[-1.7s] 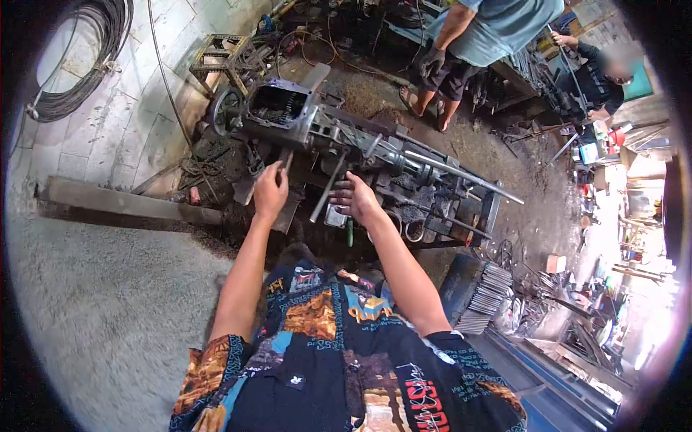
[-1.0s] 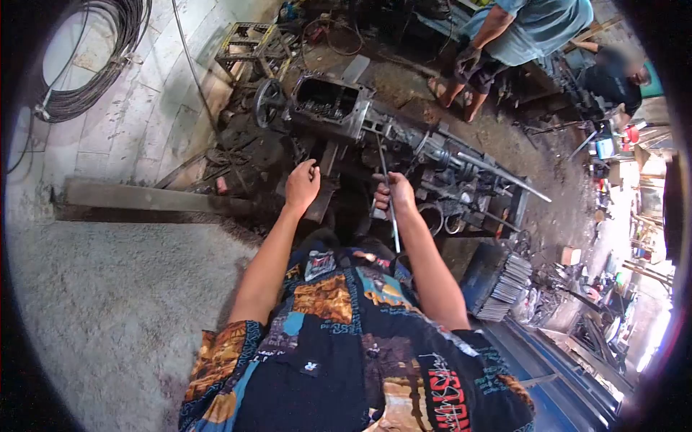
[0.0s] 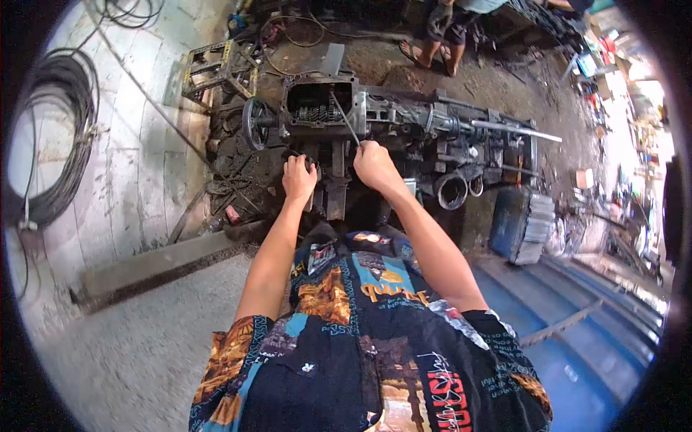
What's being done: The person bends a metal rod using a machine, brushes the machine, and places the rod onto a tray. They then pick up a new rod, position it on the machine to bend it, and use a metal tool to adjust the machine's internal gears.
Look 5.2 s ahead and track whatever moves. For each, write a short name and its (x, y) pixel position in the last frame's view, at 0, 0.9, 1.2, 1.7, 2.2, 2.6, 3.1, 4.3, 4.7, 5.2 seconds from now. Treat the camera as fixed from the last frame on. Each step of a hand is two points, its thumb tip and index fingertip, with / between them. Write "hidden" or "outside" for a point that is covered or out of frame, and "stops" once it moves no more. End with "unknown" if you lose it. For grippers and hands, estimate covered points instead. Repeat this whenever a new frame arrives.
thin metal rod tool: (358, 143) (332, 139) (329, 138) (361, 136) (366, 104) (365, 101) (372, 100) (424, 169) (427, 168) (431, 151)
dark greasy rag: (309, 168) (252, 119) (250, 109) (252, 110) (251, 109) (251, 108) (255, 112) (255, 138) (295, 166) (310, 164)
left hand: (311, 165)/(303, 157) (247, 126)/(235, 119) (256, 112)/(233, 108) (255, 117)/(243, 120) (253, 114)/(241, 121) (254, 105)/(243, 113) (256, 107)/(244, 115) (255, 135)/(239, 138) (295, 163)/(277, 162) (313, 161)/(295, 156)
right hand: (360, 149)/(360, 153) (327, 149)/(334, 151) (325, 149)/(331, 154) (355, 131)/(351, 141) (378, 101)/(382, 101) (369, 95)/(383, 93) (382, 99)/(388, 100) (429, 178)/(430, 187) (435, 178)/(438, 189) (441, 156)/(441, 161)

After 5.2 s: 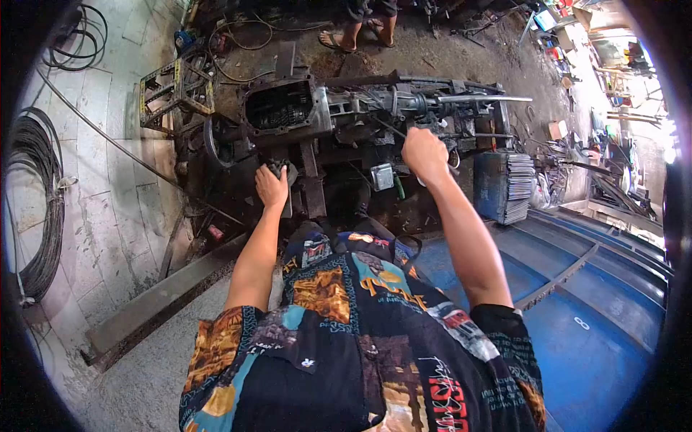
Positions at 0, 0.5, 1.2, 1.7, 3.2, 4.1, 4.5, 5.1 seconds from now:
thin metal rod tool: (402, 135) (394, 134) (392, 139) (395, 157) stops
left hand: (284, 167)/(265, 166) (292, 164)/(270, 160) (294, 173)/(269, 160) (284, 178)/(268, 164) (370, 190)/(354, 177) (399, 175)/(408, 183) (402, 174)/(409, 183) (412, 180)/(402, 181)
right hand: (414, 140)/(414, 145) (404, 143)/(409, 148) (399, 155)/(401, 151) (388, 160)/(390, 160) (496, 92)/(498, 83) (490, 92)/(486, 94) (491, 91)/(490, 95) (492, 91)/(492, 95)

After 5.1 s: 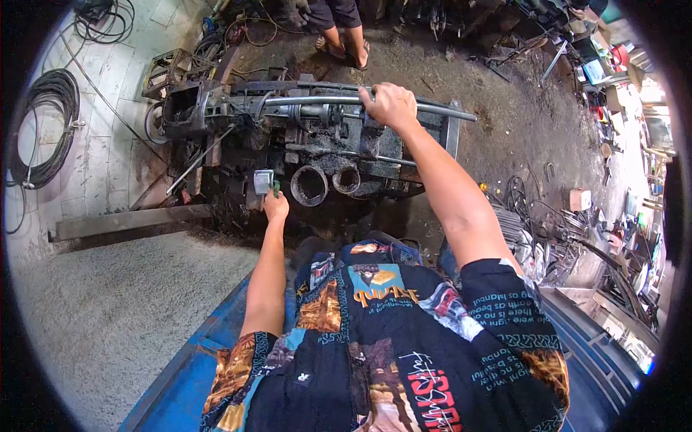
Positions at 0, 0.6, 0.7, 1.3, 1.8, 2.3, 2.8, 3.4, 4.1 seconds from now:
long shiny steel bar: (372, 100) (373, 100) (372, 101) (374, 101) (375, 102) (398, 106) stops
wooden brush with red tip: hidden hidden hidden hidden hidden (431, 164) (430, 163) (427, 187) (445, 147)
right hand: (361, 89)/(379, 99) (364, 90)/(382, 100) (363, 90)/(380, 99) (366, 90)/(383, 100) (370, 91)/(377, 82) (419, 185)/(430, 178) (420, 184)/(427, 181) (427, 197)/(422, 203) (441, 165)/(447, 156)

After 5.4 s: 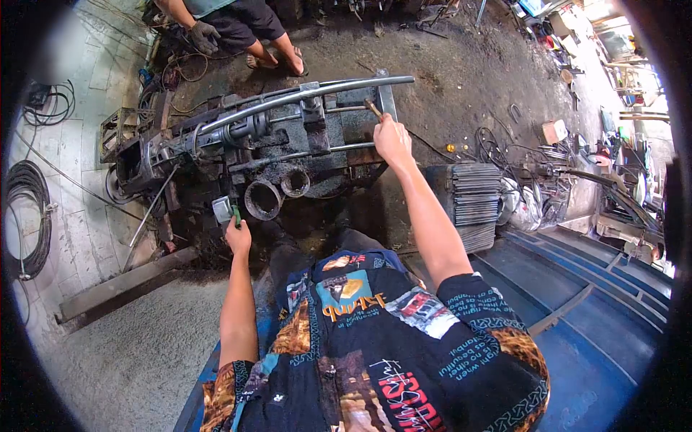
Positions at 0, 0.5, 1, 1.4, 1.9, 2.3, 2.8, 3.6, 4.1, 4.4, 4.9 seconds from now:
long shiny steel bar: (306, 94) (306, 94) (306, 94) (306, 94) (306, 94) (309, 94) (311, 94) (304, 95) (325, 90) (312, 94) (328, 92)
wooden brush with red tip: (376, 112) (376, 161) (382, 154) (379, 148) stops
left hand: (242, 219)/(233, 216) (242, 222)/(234, 216) (243, 221)/(234, 216) (243, 221)/(234, 216) (240, 220)/(233, 216) (238, 219)/(233, 215) (238, 220)/(232, 217) (254, 229)/(244, 230) (232, 214)/(222, 204) (248, 135)/(228, 109) (261, 113)/(251, 113)
right hand: (381, 125)/(385, 122) (387, 179)/(384, 182) (382, 167)/(378, 167) (382, 167)/(381, 167) (294, 86)/(303, 78) (302, 83)/(315, 88) (307, 83)/(319, 87) (301, 96)/(311, 84) (333, 100)/(325, 84) (354, 93)/(362, 88) (413, 68)/(402, 73)

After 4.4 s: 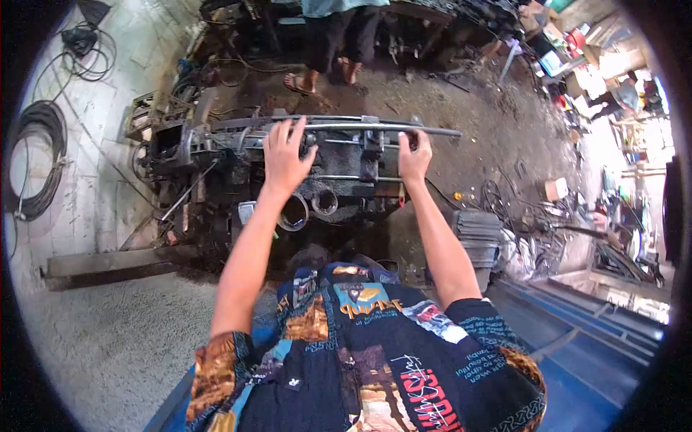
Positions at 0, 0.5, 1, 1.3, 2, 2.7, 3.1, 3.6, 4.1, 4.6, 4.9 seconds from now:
long shiny steel bar: (368, 126) (374, 128) (375, 134) (371, 133) (355, 142) (369, 139) (383, 131) (371, 130) (377, 123) (382, 127) (382, 127)
short steel rod: (353, 143) (353, 143) (353, 143) (353, 143) (353, 143) (353, 143) (353, 143) (353, 143) (353, 143) (353, 143) (389, 142)
left hand: (313, 147)/(303, 120) (318, 132)/(308, 130) (325, 128)/(320, 129) (334, 165)/(326, 169) (289, 235)/(266, 232) (297, 182)/(285, 170) (295, 190)/(285, 178) (303, 188)/(291, 179) (306, 194)/(294, 184) (319, 203)/(306, 194) (332, 213)/(320, 203)
right hand: (403, 133)/(409, 131) (446, 120)/(437, 123) (439, 113)/(441, 119) (417, 84)/(422, 89) (346, 60)/(357, 70) (383, 91)/(385, 87) (356, 166)/(367, 162) (390, 122)/(403, 116) (386, 131)/(379, 111) (400, 157)/(396, 140) (391, 146)/(386, 138)

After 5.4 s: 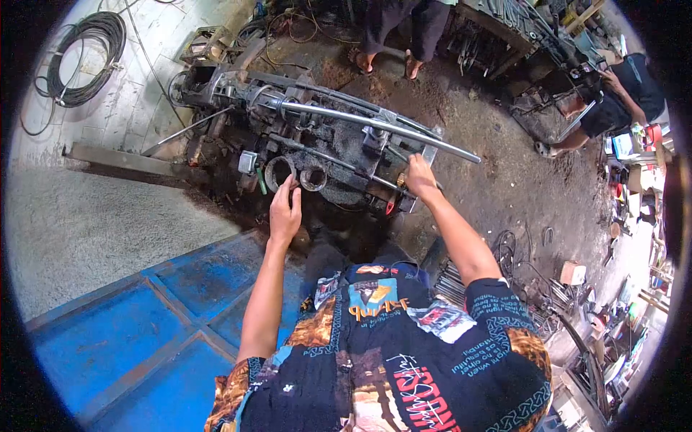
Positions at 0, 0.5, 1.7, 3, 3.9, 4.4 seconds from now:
long shiny steel bar: (383, 125) (383, 125) (378, 121) (379, 122) (395, 129) (420, 143)
short steel rod: (403, 157) (378, 197) (333, 166) (349, 158) (440, 194) (456, 188)
left hand: (297, 189)/(291, 176) (302, 130)/(302, 110) (305, 115)/(310, 106) (299, 113)/(306, 101) (359, 123)/(345, 110) (383, 136)/(371, 123)
right hand: (409, 168)/(410, 159) (389, 217)/(393, 220) (335, 182)/(339, 189) (355, 175)/(363, 168) (434, 196)/(433, 195) (449, 186)/(445, 185)

